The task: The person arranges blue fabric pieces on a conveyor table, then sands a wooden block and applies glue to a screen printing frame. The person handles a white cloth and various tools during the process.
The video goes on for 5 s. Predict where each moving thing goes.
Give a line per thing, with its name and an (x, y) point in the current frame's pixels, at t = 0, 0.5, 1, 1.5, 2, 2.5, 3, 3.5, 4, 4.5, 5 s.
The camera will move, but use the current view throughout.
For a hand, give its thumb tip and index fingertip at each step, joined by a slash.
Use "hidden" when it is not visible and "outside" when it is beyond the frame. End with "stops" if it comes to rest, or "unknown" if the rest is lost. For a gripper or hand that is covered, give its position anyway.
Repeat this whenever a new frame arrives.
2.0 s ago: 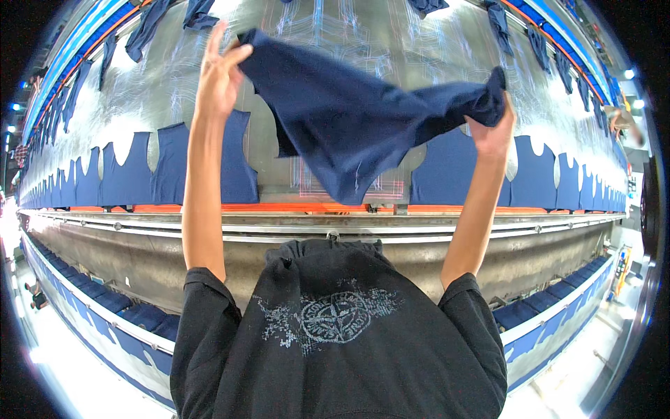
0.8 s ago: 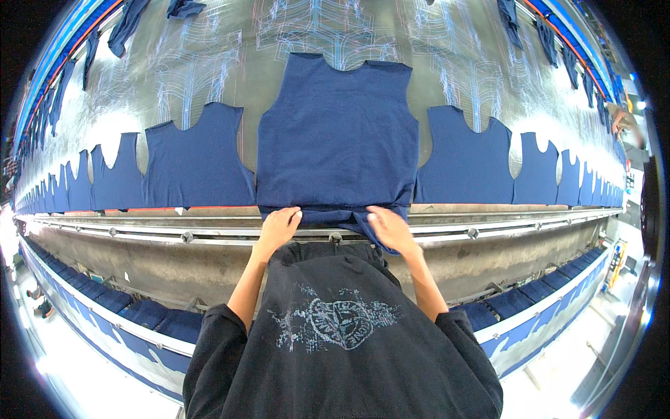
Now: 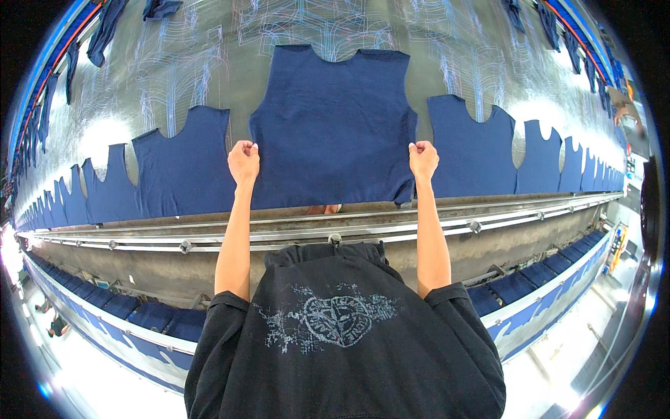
navy blue shirt panel: (333, 134) (333, 159) (333, 164) (333, 158) (332, 156) (330, 154) (330, 154) (329, 145) (331, 145) (336, 152) (341, 153)
left hand: (255, 144)/(248, 144) (251, 202)/(251, 179) (254, 214)/(250, 192) (254, 168)/(247, 155) (286, 103)/(280, 100) (284, 97)/(277, 98) (284, 99)/(275, 98) (346, 194)/(360, 171) (369, 191)/(382, 170) (389, 141)/(396, 116) (361, 167)/(366, 143)
right hand: (412, 144)/(420, 143) (424, 188)/(419, 171) (421, 201)/(419, 184) (415, 158)/(417, 145) (387, 102)/(389, 98) (388, 92)/(391, 91) (382, 93)/(388, 92) (391, 102)/(394, 98) (392, 102)/(393, 98) (414, 175)/(422, 169) (417, 181)/(419, 179)

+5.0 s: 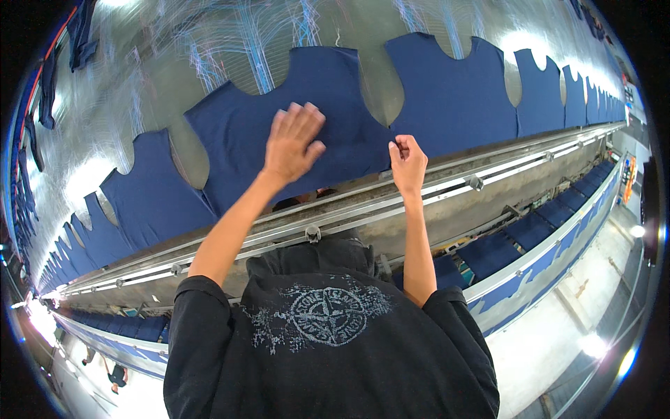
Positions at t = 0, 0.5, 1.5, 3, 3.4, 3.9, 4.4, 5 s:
navy blue shirt panel: (293, 136) (269, 135) (296, 140) (293, 130) (293, 130) (293, 130) (293, 130) hidden
left hand: (322, 145)/(320, 115) (266, 123)/(265, 101) (300, 124)/(286, 99) (356, 103)/(357, 72) (348, 175)/(348, 148) (242, 145)/(221, 131) (295, 141)/(263, 137) (529, 154)/(535, 140)
right hand: (394, 145)/(396, 141) (272, 186)/(273, 184) (402, 140)/(401, 141) (389, 169)/(389, 168) (370, 175)/(370, 172) (389, 259)/(391, 258) (411, 234)/(408, 234) (534, 216)/(531, 211)

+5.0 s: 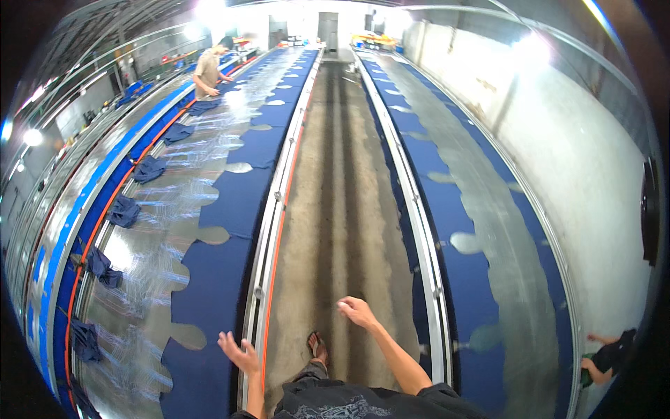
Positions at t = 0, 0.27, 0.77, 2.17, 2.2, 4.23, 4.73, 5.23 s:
left hand: (245, 341)/(231, 334) (323, 247)/(322, 243) (300, 258)/(298, 262) (324, 132)/(324, 137) (326, 130)/(326, 136) (327, 82)/(326, 86) (331, 74)/(330, 79) (335, 72)/(333, 76)
right hand: (344, 305)/(341, 306) (406, 318)/(407, 322) (376, 293)/(377, 301) (365, 140)/(366, 145) (367, 133)/(367, 139) (359, 87)/(360, 88) (353, 82)/(354, 83) (349, 61)/(350, 63)

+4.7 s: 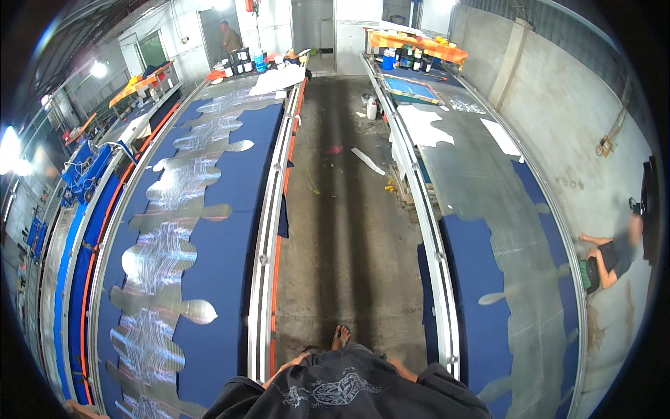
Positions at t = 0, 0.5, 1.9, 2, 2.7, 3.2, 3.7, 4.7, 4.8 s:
stack of white shirt-shaped sheets: (278, 80) (278, 80) (278, 80) (278, 80) (293, 81) (321, 50) (345, 57) (400, 16) (404, 13)
left hand: (311, 348)/(307, 349) (326, 270)/(322, 274) (330, 92)/(331, 96) (326, 81)/(326, 84) (308, 75)/(309, 78) (309, 55)/(311, 49) (331, 51)/(333, 51) (358, 54)/(357, 55) (358, 54)/(357, 55)
right hand: (387, 354)/(389, 362) (379, 202)/(381, 205) (336, 82)/(336, 86) (330, 80)/(330, 84) (307, 73)/(308, 78) (335, 43)/(335, 41) (342, 46)/(343, 43) unknown

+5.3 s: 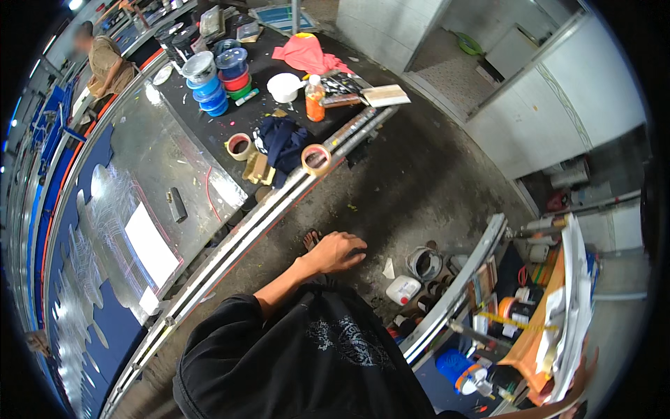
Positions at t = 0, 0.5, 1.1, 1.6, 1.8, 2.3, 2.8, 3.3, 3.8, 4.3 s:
roll of tan tape: (316, 159) (316, 159) (348, 112) (339, 105) stops
wooden squeegee block: (385, 95) (385, 95) (385, 95) (389, 99) (383, 103) (395, 99) (315, 167) (287, 195) (296, 197) (307, 208)
gray sandpaper block: (258, 169) (258, 169) (253, 174) (258, 168) (257, 185) (240, 211) (240, 249) (247, 273) (250, 257) (256, 233)
left hand: (362, 257)/(364, 246) (302, 175)/(298, 170) (269, 188)/(242, 168) (264, 180)/(257, 183) (262, 192)/(260, 200) (249, 222)/(254, 212) (248, 262)/(246, 248) (254, 283)/(253, 269) (255, 267)/(260, 254) (261, 243)/(267, 231)
right hand: (595, 356)/(604, 348) (358, 179)/(354, 157) (353, 124)/(351, 120) (362, 103)/(364, 89) (389, 92)/(409, 85) (408, 88)/(416, 89) (332, 127)/(327, 127) (292, 180)/(291, 179) (300, 183)/(296, 174) (311, 187)/(305, 174)

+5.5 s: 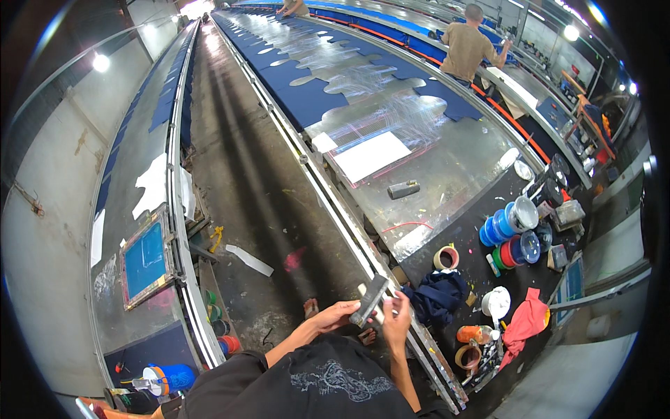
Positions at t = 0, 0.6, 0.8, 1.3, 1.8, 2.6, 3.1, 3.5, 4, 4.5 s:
wooden squeegee block: (379, 299) (365, 300) (360, 301) (360, 301) (360, 301) (349, 302) (290, 263) (347, 230) (359, 231) (361, 231)
gray sandpaper block: (368, 301) (320, 264) (288, 265) (284, 275) (310, 344) (302, 368) (303, 340) (242, 253) (292, 217) (337, 194)
left hand: (360, 305)/(372, 306) (285, 250)/(296, 251) (269, 252)/(281, 255) (286, 280)/(292, 282) (301, 340)/(310, 339) (292, 370)/(307, 367) (296, 329)/(309, 332) (241, 242)/(253, 246) (297, 208)/(305, 219) (343, 192)/(342, 202)
right hand: (390, 300)/(395, 294) (317, 253)/(317, 257) (294, 254)/(293, 252) (288, 272)/(295, 270) (358, 327)/(364, 332) (355, 309)/(363, 311) (308, 284)/(310, 287) (360, 256)/(351, 256) (354, 257)/(349, 254) (352, 259)/(348, 260)

